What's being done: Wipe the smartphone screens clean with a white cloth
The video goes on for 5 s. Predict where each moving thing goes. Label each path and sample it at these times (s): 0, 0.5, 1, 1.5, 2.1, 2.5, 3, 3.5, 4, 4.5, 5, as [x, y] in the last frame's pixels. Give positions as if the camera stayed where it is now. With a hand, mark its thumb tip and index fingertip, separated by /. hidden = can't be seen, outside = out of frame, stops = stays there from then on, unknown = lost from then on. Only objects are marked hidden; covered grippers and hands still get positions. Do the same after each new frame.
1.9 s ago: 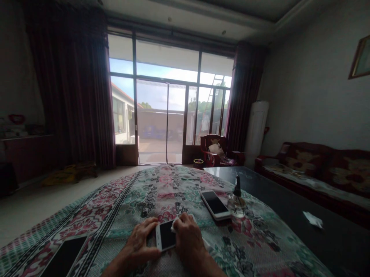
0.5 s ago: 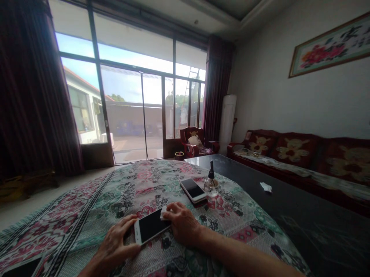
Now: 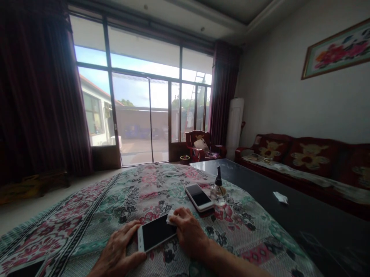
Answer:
small white cloth: [171, 217] [167, 213] [169, 216] [170, 226] [168, 212] [170, 224] [168, 224] [170, 216] [171, 212] [174, 221] [161, 238]
left hand: [142, 250]/[143, 226] [135, 250]/[140, 223] [136, 249]/[140, 222] [135, 249]/[140, 222] [135, 249]/[140, 222] [136, 250]/[139, 222] [135, 249]/[139, 223] [136, 250]/[140, 223] stops
right hand: [180, 229]/[168, 223] [178, 222]/[165, 218] [178, 224]/[169, 223] [178, 231]/[172, 234] [176, 219]/[166, 217] [177, 229]/[172, 231] [176, 229]/[167, 230] [178, 222]/[169, 222] [178, 217]/[170, 218] [182, 224]/[177, 228] [171, 241]/[163, 247]

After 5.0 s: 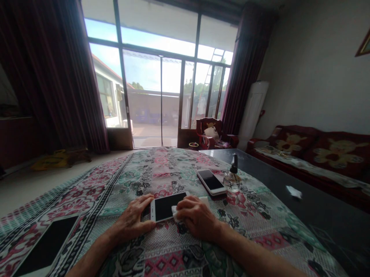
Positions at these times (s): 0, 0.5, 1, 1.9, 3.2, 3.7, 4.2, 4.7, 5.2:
small white cloth: [176, 213] [188, 207] [174, 213] [180, 207] [166, 215] [192, 206] [167, 212] [192, 204] [169, 212]
right hand: [185, 217]/[177, 221] [194, 207]/[191, 213] [186, 218]/[175, 221] [191, 211]/[182, 214] [178, 224]/[167, 226] [199, 205]/[196, 210] [179, 222]/[167, 220] [198, 205]/[196, 210] [182, 223]/[169, 220]

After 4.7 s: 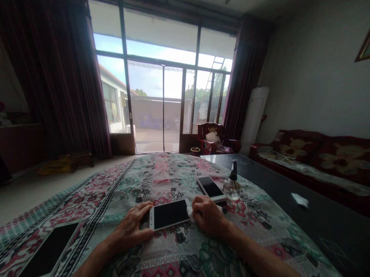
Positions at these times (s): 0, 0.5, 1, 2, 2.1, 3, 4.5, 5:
small white cloth: [191, 212] [168, 220] [189, 214] [186, 214] [187, 214] [178, 219] [175, 220] [169, 223]
right hand: [197, 213]/[194, 219] [180, 232]/[167, 229] [197, 214]/[194, 220] [194, 215]/[191, 221] [195, 214]/[192, 220] [188, 222]/[182, 227] [185, 226]/[179, 231] [178, 230]/[170, 234]

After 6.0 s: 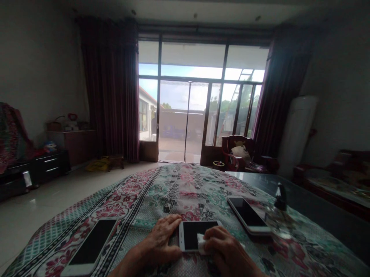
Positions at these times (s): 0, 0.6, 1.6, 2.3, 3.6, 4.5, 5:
small white cloth: [201, 243] [199, 239] [196, 237] [208, 241] [198, 238] [195, 238] [220, 241]
right hand: [213, 251]/[206, 257] [212, 254]/[197, 247] [208, 255]/[193, 245] [220, 247]/[213, 252] [211, 253]/[196, 245] [209, 255]/[192, 246] [230, 242]/[225, 249]

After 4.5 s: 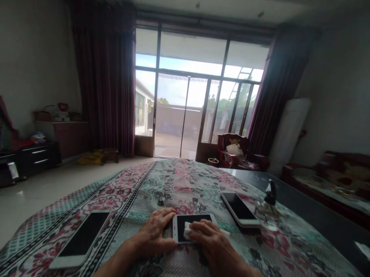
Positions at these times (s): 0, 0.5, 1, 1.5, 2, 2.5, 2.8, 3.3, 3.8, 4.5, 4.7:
small white cloth: [188, 230] [212, 232] [186, 231] [214, 232] [186, 231] [210, 229] [184, 228] [208, 211] [201, 228] [183, 230] [194, 228]
right hand: [201, 245]/[185, 237] [221, 233]/[216, 239] [201, 246]/[184, 239] [222, 231]/[218, 238] [199, 249]/[182, 242] [221, 233]/[214, 237] [197, 252]/[182, 234] [210, 222]/[205, 211] [204, 224]/[201, 236] [186, 229]/[185, 241] [196, 223]/[197, 235]

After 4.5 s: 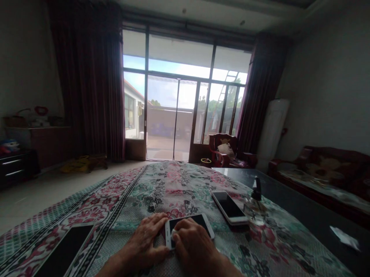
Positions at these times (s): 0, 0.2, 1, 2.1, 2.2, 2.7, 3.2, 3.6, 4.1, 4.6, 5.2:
small white cloth: [173, 235] [186, 233] [171, 235] [184, 216] [177, 217] [187, 216] [172, 230] [191, 215] [193, 214] [170, 229] [178, 216]
right hand: [177, 235]/[176, 247] [187, 227]/[188, 240] [176, 241]/[167, 230] [192, 219]/[185, 220] [184, 223]/[177, 224] [195, 226]/[189, 225] [178, 242]/[172, 242] [199, 224]/[191, 223] [202, 223]/[195, 222] [177, 243]/[168, 237] [185, 229]/[177, 221]

